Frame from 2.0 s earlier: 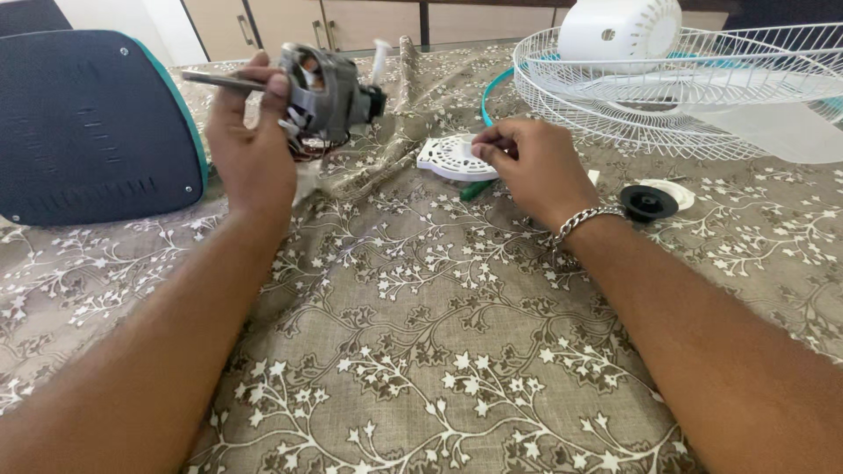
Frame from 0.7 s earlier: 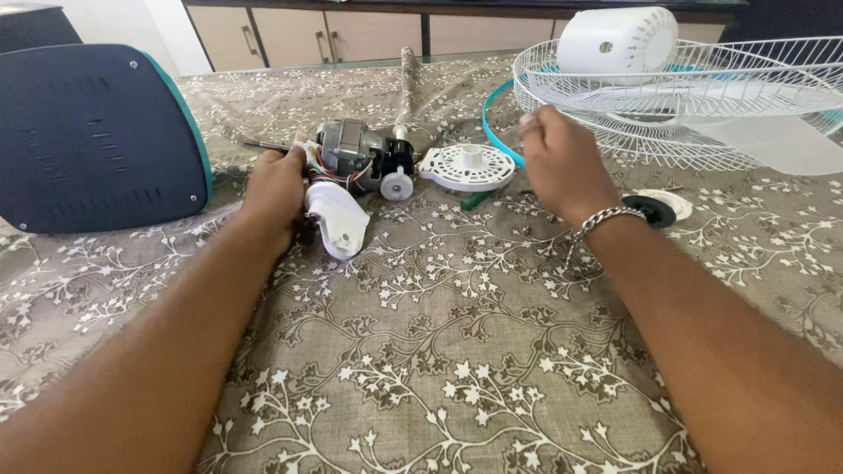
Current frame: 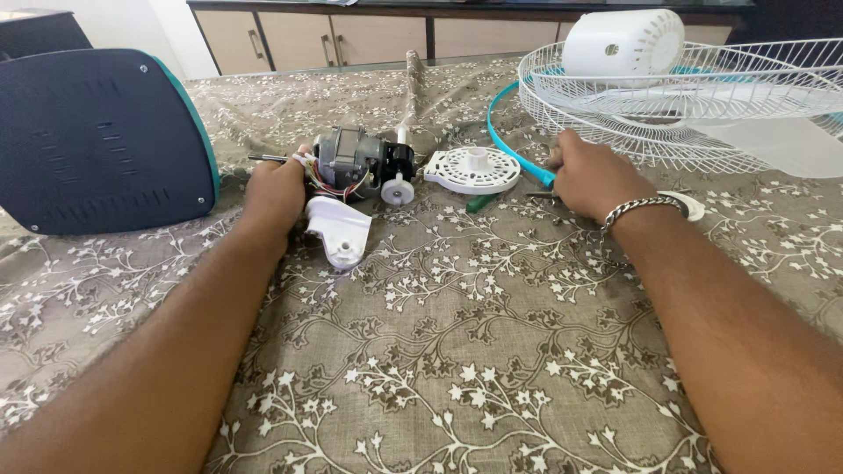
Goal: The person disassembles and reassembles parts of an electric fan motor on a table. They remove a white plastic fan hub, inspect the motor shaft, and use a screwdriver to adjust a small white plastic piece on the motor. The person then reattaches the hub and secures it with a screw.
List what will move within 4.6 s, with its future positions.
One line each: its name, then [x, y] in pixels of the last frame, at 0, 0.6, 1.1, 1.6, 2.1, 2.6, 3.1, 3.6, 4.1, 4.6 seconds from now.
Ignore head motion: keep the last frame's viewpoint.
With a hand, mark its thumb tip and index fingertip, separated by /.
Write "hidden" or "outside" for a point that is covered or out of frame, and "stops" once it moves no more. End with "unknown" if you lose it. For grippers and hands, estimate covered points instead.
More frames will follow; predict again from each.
flat metal link strip: [546, 161] [546, 161] [546, 161] [527, 137] [504, 109] [418, 143] [410, 198] [402, 200] [389, 196] [373, 167]
left hand: [304, 148]/[306, 169] [287, 142]/[301, 177] [270, 130]/[282, 171] [280, 135]/[288, 190] [373, 181]/[357, 145] [406, 200]/[371, 117] [360, 178]/[279, 141] [354, 200]/[311, 138] [353, 153]/[352, 170] [335, 160]/[331, 125]
right hand: [562, 173]/[562, 159] [564, 180]/[584, 170] [556, 180]/[591, 160] [567, 160]/[567, 164] [490, 114]/[517, 112] [418, 144]/[445, 126] [416, 178]/[430, 173] [412, 186]/[438, 170] [400, 186]/[415, 167] [394, 163]/[411, 162]

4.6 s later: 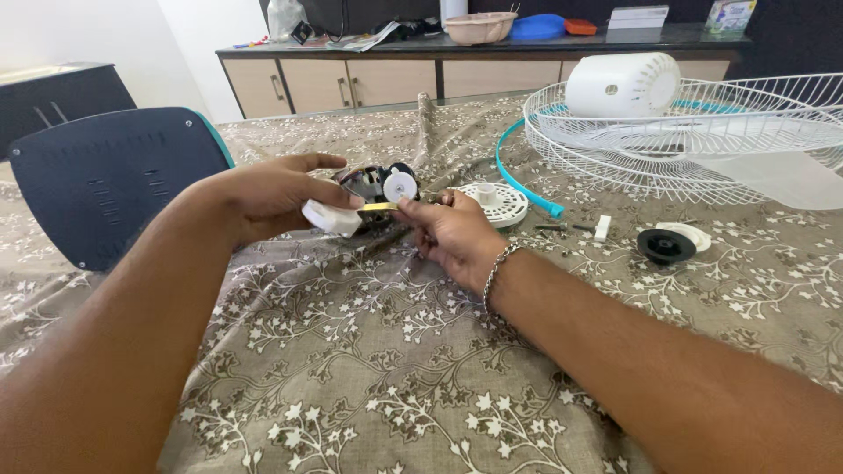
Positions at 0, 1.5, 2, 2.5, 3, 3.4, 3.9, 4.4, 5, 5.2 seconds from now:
left hand: [350, 203]/[346, 170] [294, 167]/[314, 171] [300, 172]/[305, 219] [398, 222]/[393, 200] [376, 215]/[374, 208] [379, 215]/[373, 197] [404, 202]/[368, 177] [382, 212]/[362, 212] [388, 195]/[388, 202] [388, 198]/[401, 210]
right hand: [404, 203]/[420, 201] [409, 200]/[435, 192] [416, 201]/[438, 192] [413, 204]/[431, 192] [419, 206]/[437, 189] [420, 206]/[438, 197] [414, 202]/[438, 196] [418, 202]/[439, 198] stops

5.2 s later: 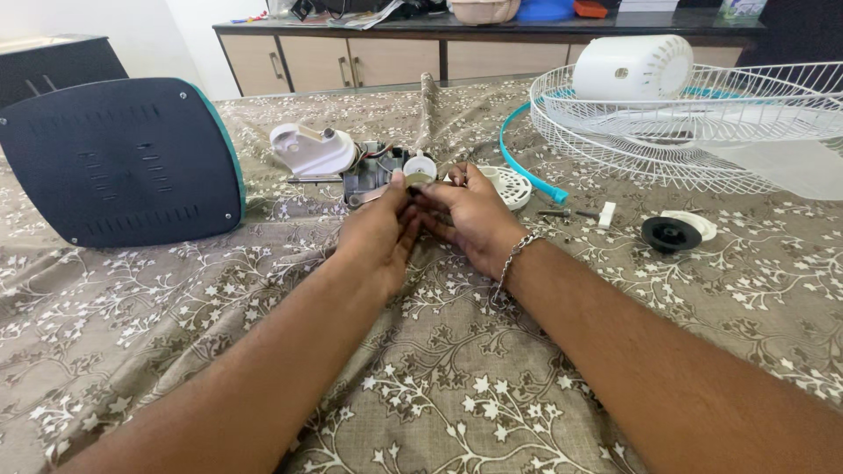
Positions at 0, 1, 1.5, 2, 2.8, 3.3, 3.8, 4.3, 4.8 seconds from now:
flat metal link strip: [387, 188] [393, 198] [394, 193] [399, 201] [406, 201] [391, 202] stops
left hand: [395, 179]/[408, 192] [410, 178]/[427, 183] [408, 186]/[417, 191] [414, 189]/[424, 192] [407, 190]/[419, 195] [406, 182]/[416, 192] [403, 184]/[417, 195] [400, 181]/[410, 188] [396, 185]/[410, 188]
right hand: [429, 186]/[443, 179] [424, 189]/[444, 183] [436, 172]/[447, 173] [444, 185]/[472, 175] [465, 150]/[462, 167] [440, 178]/[438, 178] [441, 188]/[434, 183] [434, 183]/[428, 183] [429, 182]/[422, 184]

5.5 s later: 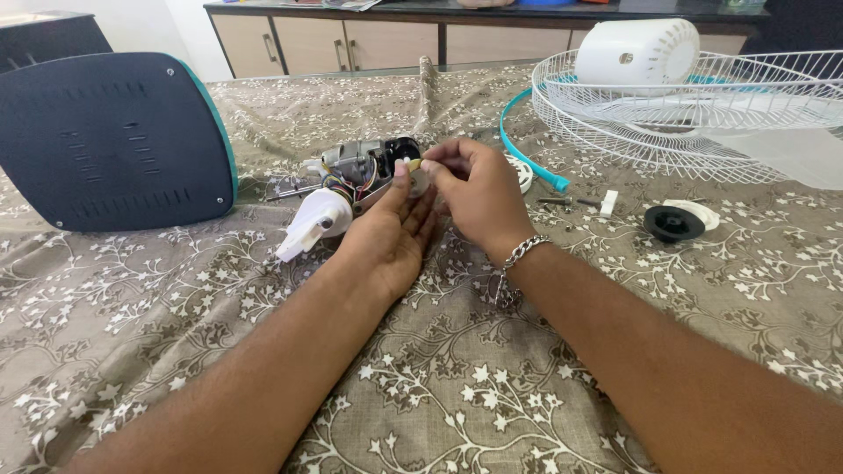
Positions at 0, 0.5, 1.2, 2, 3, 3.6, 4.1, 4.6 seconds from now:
fan motor with white plastic bracket: [360, 166] [357, 167] [368, 167] [382, 168] [365, 172] [378, 177] [374, 177] [370, 182]
flat metal link strip: [387, 187] [408, 176] [431, 163] [404, 198] [392, 200] [401, 207] stops
left hand: [398, 167]/[424, 181] [396, 170]/[418, 174] [424, 184]/[437, 209] [386, 212]/[398, 135] [376, 179]/[395, 134] [397, 197]/[418, 149] [393, 195]/[419, 144] [408, 183]/[418, 148]
right hand: [426, 165]/[426, 161] [432, 175]/[427, 166] [453, 144]/[445, 146] [438, 165]/[428, 163] [425, 176]/[418, 175] stops

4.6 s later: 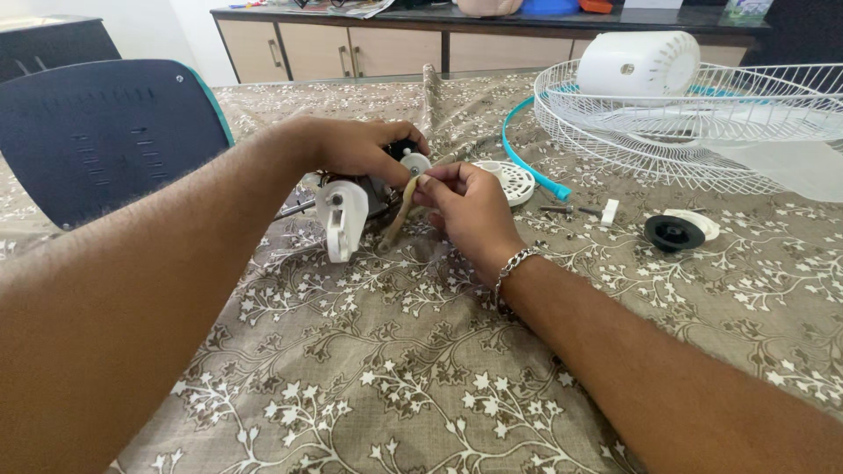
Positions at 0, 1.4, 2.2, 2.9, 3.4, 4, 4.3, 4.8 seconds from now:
flat metal link strip: [400, 211] [399, 208] [397, 198] stops
green-handled screwdriver: hidden [493, 214] [495, 208] [466, 142] [441, 145] stops
left hand: [409, 188]/[420, 153] [417, 184]/[427, 159] [404, 171]/[419, 150] [406, 170]/[418, 150] [406, 164]/[417, 143] stops
right hand: [426, 180]/[423, 181] [478, 135]/[500, 173] [499, 217]/[474, 213] [471, 131]/[470, 116] [443, 153]/[451, 133] [440, 156]/[447, 132] stops

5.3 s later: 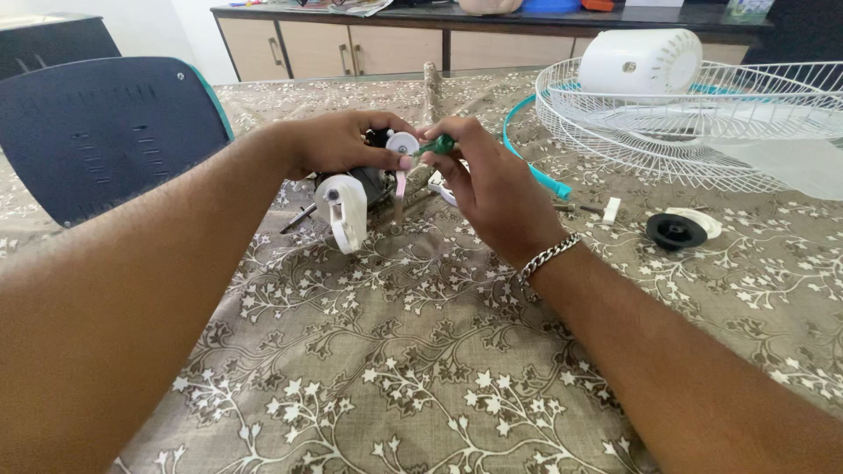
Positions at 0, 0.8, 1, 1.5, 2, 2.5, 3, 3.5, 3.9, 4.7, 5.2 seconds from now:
flat metal link strip: [399, 194] [399, 198] [399, 200] [399, 203] [398, 198] [397, 204] [393, 206] [391, 208] [382, 211] stops
green-handled screwdriver: [436, 146] [414, 159] hidden hidden hidden hidden hidden hidden hidden hidden hidden
left hand: [406, 167]/[415, 139] [397, 173]/[409, 132] [398, 180]/[412, 140] [403, 181]/[405, 142] [399, 182]/[401, 138] [397, 184]/[406, 146] [395, 186]/[403, 145] [400, 187]/[407, 147] [397, 192]/[406, 148] stops
right hand: [428, 158]/[437, 133] [415, 179]/[400, 117] [408, 171]/[378, 134] [411, 171]/[391, 122] [431, 173]/[403, 127] [410, 173]/[381, 133] [412, 173]/[384, 131] [415, 167]/[381, 130] [409, 166]/[383, 141] [418, 177]/[409, 165] [395, 186]/[402, 166]

